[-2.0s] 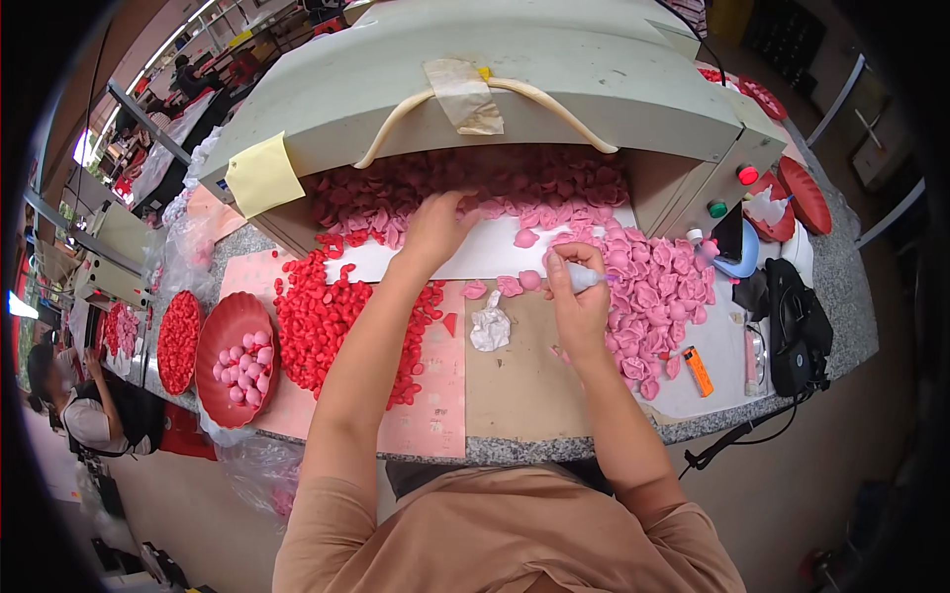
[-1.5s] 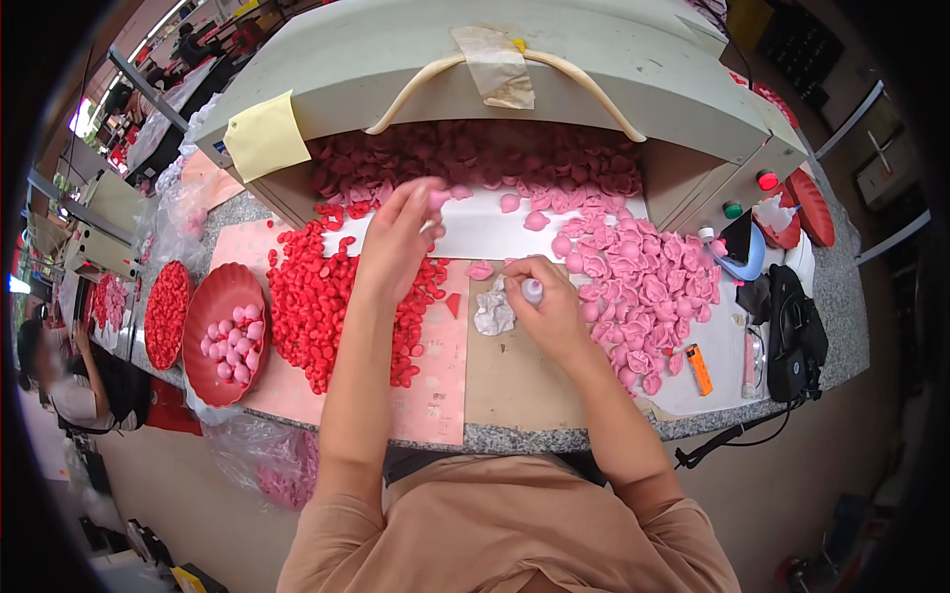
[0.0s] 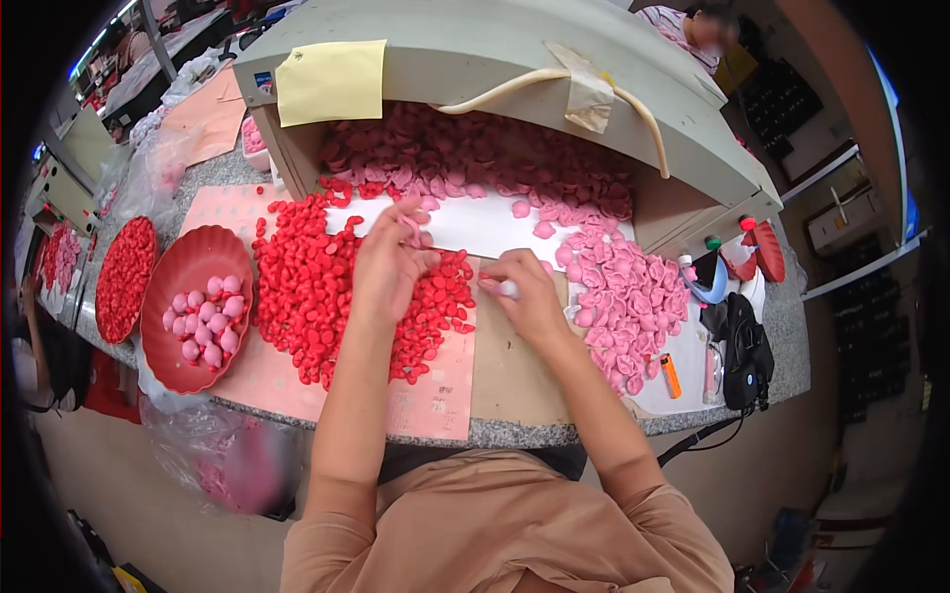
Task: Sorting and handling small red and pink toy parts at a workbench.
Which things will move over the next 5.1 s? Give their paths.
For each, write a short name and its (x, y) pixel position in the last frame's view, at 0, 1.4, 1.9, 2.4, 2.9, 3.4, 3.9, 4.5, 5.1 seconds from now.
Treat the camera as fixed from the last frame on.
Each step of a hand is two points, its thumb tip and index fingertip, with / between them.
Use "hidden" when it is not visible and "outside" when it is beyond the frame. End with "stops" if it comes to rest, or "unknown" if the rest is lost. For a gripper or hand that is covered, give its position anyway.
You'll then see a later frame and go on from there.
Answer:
small translucent glue bottle: (505, 289) (549, 286) (552, 282) (546, 283) (538, 289) (533, 287) (531, 288) (536, 298) (572, 259)
pink plastic half shell: (410, 230) (496, 268) (504, 269) (501, 278) (500, 278) (500, 278) (500, 277) (477, 241) (479, 252)
red plastic toy feet piece: (485, 276) (512, 270) (515, 270) (513, 274) (513, 275) (509, 274) (510, 275) (486, 252) (472, 263)
left hand: (419, 223)/(427, 203) (498, 275)/(501, 255) (498, 270)/(505, 246) (501, 270)/(503, 254) (503, 268)/(507, 265) (498, 266)/(508, 264) (493, 263)/(509, 263) (487, 257)/(480, 223) (453, 239)/(482, 234)
right hand: (496, 286)/(492, 271) (515, 282)/(515, 258) (518, 280)/(512, 262) (512, 281)/(504, 269) (509, 283)/(497, 279) (505, 284)/(494, 282) (505, 279)/(495, 279) (528, 273)/(510, 276) (573, 258)/(568, 258)

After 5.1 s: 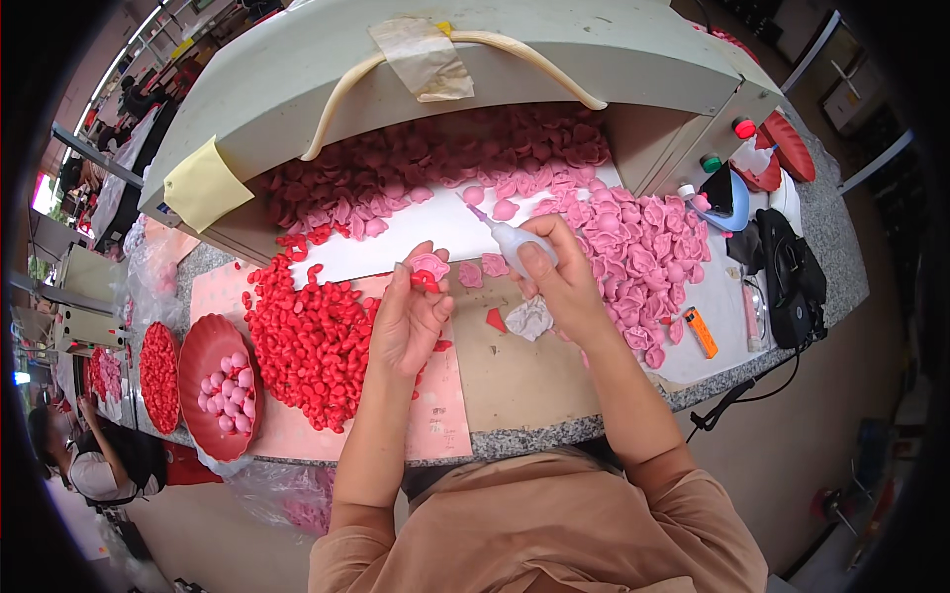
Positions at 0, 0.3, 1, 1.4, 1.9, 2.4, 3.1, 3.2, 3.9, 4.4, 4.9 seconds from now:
small translucent glue bottle: (521, 246) (539, 238) (524, 257) stops
pink plastic half shell: (429, 267) (455, 271) (461, 279) (463, 280) (462, 282) (461, 281) (458, 276) (459, 276) (456, 264) stops
red plastic toy feet piece: (425, 280) (442, 279) (445, 281) (449, 281) (449, 283) (447, 284) (445, 283) (446, 283) (453, 276) stops
left hand: (394, 266)/(429, 245) (418, 265)/(452, 252) (430, 268)/(460, 258) (431, 268)/(463, 260) (433, 269)/(462, 267) (432, 268)/(462, 267) (430, 268)/(457, 258) (430, 268)/(457, 257) (437, 273)/(448, 246) stops
right hand: (520, 246)/(519, 244) (538, 232)/(538, 236) (507, 258)/(525, 254) (503, 260)/(524, 256) (502, 264)/(523, 256) (503, 262)/(526, 254) (500, 265)/(521, 256) (501, 265)/(522, 256) (505, 266)/(523, 254) (506, 263)/(528, 251) (508, 263)/(529, 248)

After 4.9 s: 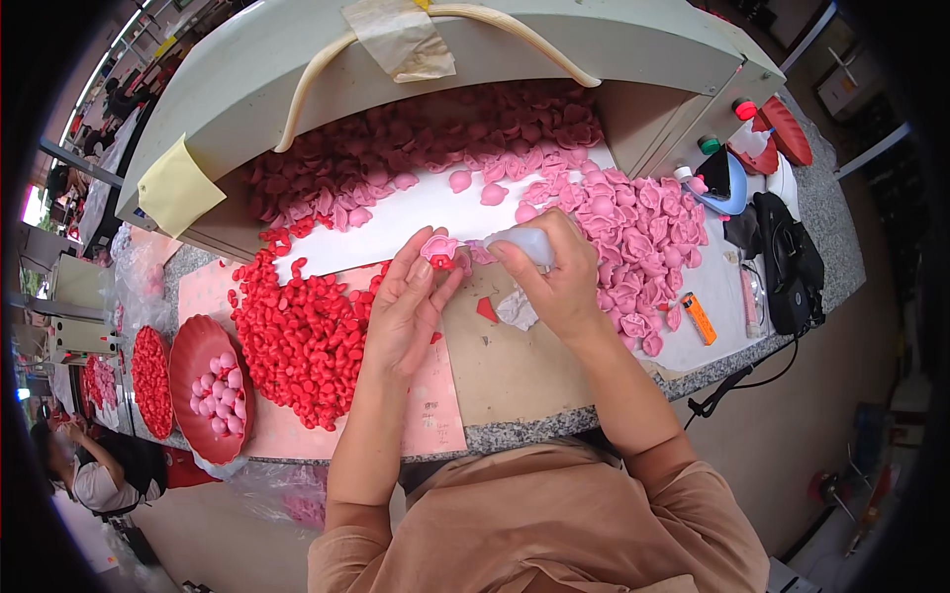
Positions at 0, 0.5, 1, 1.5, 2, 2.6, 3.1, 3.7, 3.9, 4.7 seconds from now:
small translucent glue bottle: (520, 248) (518, 250) (518, 252) (519, 248) (514, 250) (607, 201) (592, 216) (649, 368) (594, 310) (572, 292)
pink plastic half shell: (439, 248) (439, 247) (439, 246) (448, 255) (449, 255) (395, 243) (378, 235) (380, 236) (366, 243) (406, 241)
red plastic toy feet piece: (441, 262) (442, 261) (441, 261) (441, 269) (442, 269) (385, 257) (370, 249) (369, 249) (355, 257) (397, 252)
left hand: (424, 262)/(429, 231) (427, 265)/(428, 231) (423, 262)/(427, 230) (424, 261)/(437, 234) (425, 261)/(439, 235) (363, 252)/(388, 226) (346, 252)/(368, 224) (345, 252)/(369, 217) (337, 259)/(361, 227) (370, 249)/(399, 223)
right hand: (498, 251)/(520, 235) (493, 254)/(517, 242) (492, 255)/(512, 244) (501, 245)/(520, 245) (495, 248)/(515, 245) (570, 195)/(577, 192) (556, 214)/(560, 203) (622, 366)/(660, 301) (568, 321)/(597, 257) (556, 291)/(561, 259)

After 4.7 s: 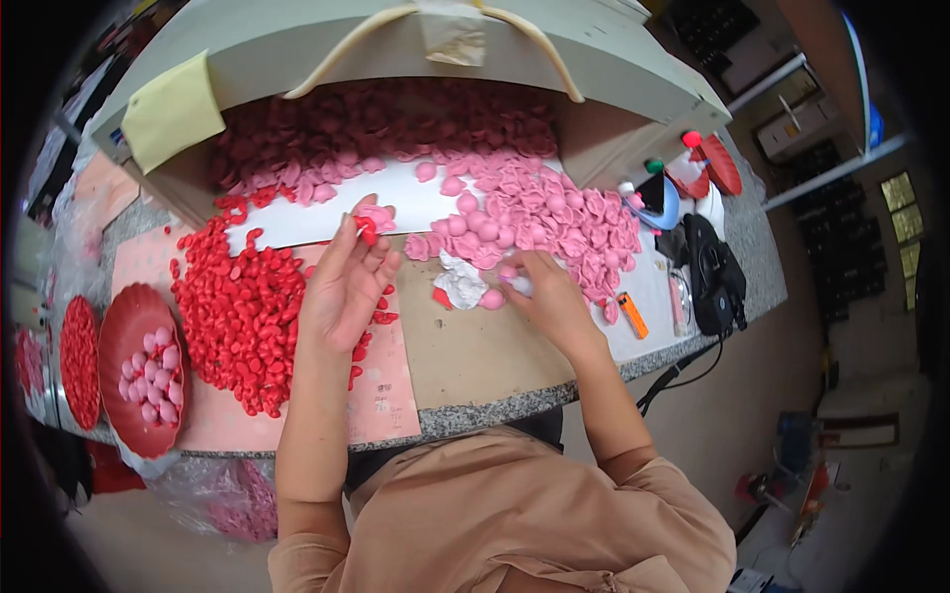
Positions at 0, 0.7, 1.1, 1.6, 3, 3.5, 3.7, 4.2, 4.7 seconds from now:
small translucent glue bottle: (520, 285) (494, 257) (519, 253) (493, 278) (495, 281) stops
pink plastic half shell: (376, 218) (422, 238) (433, 252) (435, 257) hidden hidden hidden hidden hidden
red plastic toy feet piece: (365, 228) (406, 249) (418, 258) (425, 262) (427, 268) hidden hidden hidden hidden
pink plastic half shell: (506, 271) (451, 244) (470, 241) (445, 253) (450, 266) (454, 275) (449, 271) (448, 277) (449, 280)
left hand: (343, 221)/(369, 201) (385, 239)/(420, 217) (402, 245)/(429, 232) (410, 249)/(431, 238) (437, 283)/(435, 255) (434, 289)/(432, 270) (430, 287)/(428, 267) (433, 296)/(425, 268) (434, 299)/(428, 273)
right hand: (505, 284)/(511, 255) (455, 260)/(444, 229) (476, 256)/(471, 222) (451, 276)/(453, 238) (451, 290)/(454, 249) (451, 295)/(459, 253) (449, 294)/(455, 254) (450, 300)/(450, 260) (450, 302)/(453, 262)

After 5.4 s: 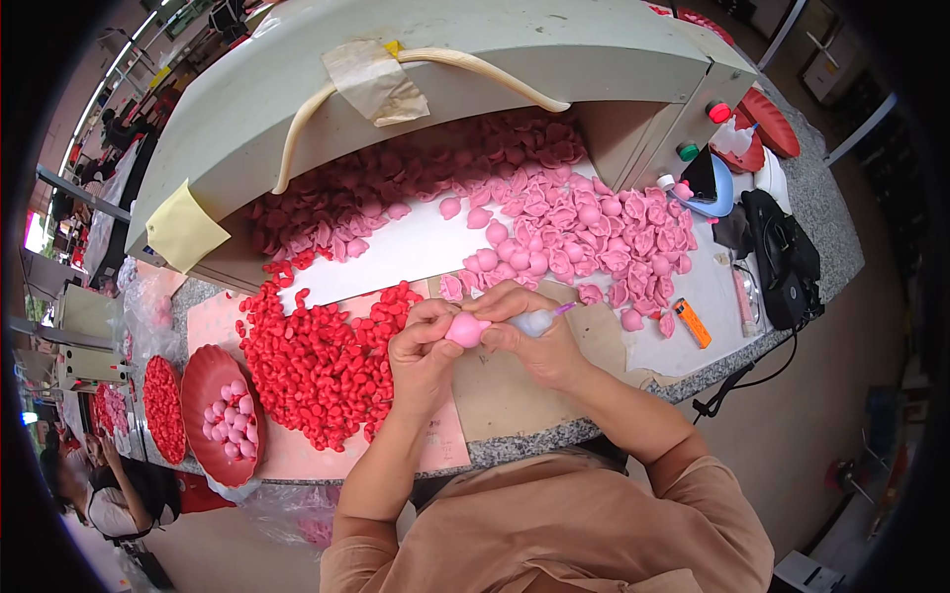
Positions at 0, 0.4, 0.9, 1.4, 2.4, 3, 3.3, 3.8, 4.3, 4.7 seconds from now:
small translucent glue bottle: (534, 322) (535, 323) (534, 320) (535, 320) (518, 315) (517, 324) (519, 325) (522, 316) (526, 322) (546, 292)
red plastic toy feet piece: hidden hidden hidden hidden (483, 302) (483, 307) (486, 308) (487, 303) (498, 310) (373, 281)
pink plastic half shell: (466, 331) (469, 331) (469, 328) (470, 327) (465, 301) (463, 309) (466, 310) (470, 309) (480, 312) (357, 285)
right hand: (483, 337)/(481, 322) (490, 334)/(485, 323) (489, 333)/(486, 321) (490, 334)/(490, 322) (478, 323)/(478, 289) (477, 330)/(479, 291) (477, 332)/(482, 292) (479, 328)/(474, 292) (482, 337)/(481, 295) (515, 309)/(506, 288)

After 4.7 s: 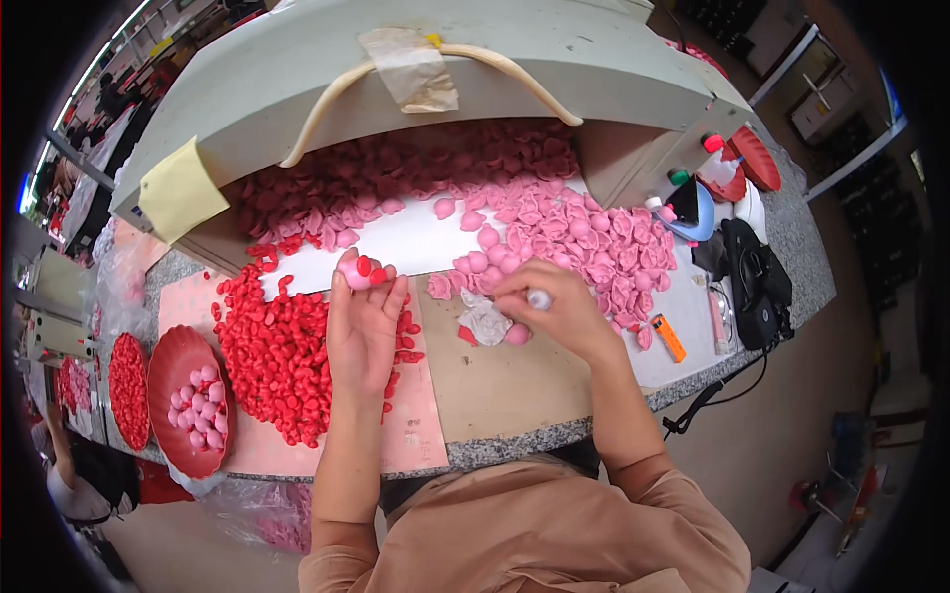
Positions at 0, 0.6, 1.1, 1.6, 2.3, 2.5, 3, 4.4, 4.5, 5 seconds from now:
small translucent glue bottle: (539, 299) (538, 266) (495, 296) (498, 288) (515, 282) (494, 299) (491, 314) (489, 290) (500, 275) (540, 253)
red plastic toy feet piece: (371, 271) (425, 297) (435, 308) (446, 320) (444, 302) (464, 292) (463, 304) hidden hidden (426, 300)
pink plastic half shell: (355, 274) (419, 281) (430, 292) (442, 302) (430, 291) (444, 291) (447, 301) (455, 302) (456, 302) (445, 297)
crumpled white tissue: (484, 317) (477, 256) (454, 295) (456, 283) (469, 331) (469, 331) (469, 331) (456, 290) (465, 281) (501, 243)
left hand: (341, 281)/(360, 253) (394, 278)/(421, 261) (428, 299)/(442, 289) (421, 294)/(442, 285) (416, 301)/(420, 272) (429, 305)/(427, 279) (433, 310)/(434, 294) (435, 296)/(441, 274) (447, 302)/(449, 278) (452, 312)/(444, 276)
right hand: (507, 314)/(501, 292) (499, 257)/(499, 245) (457, 306)/(458, 283) (460, 291)/(464, 271) (474, 302)/(469, 271) (451, 314)/(452, 275) (452, 323)/(450, 283) (460, 288)/(463, 271) (467, 282)/(471, 265) (503, 252)/(506, 238)

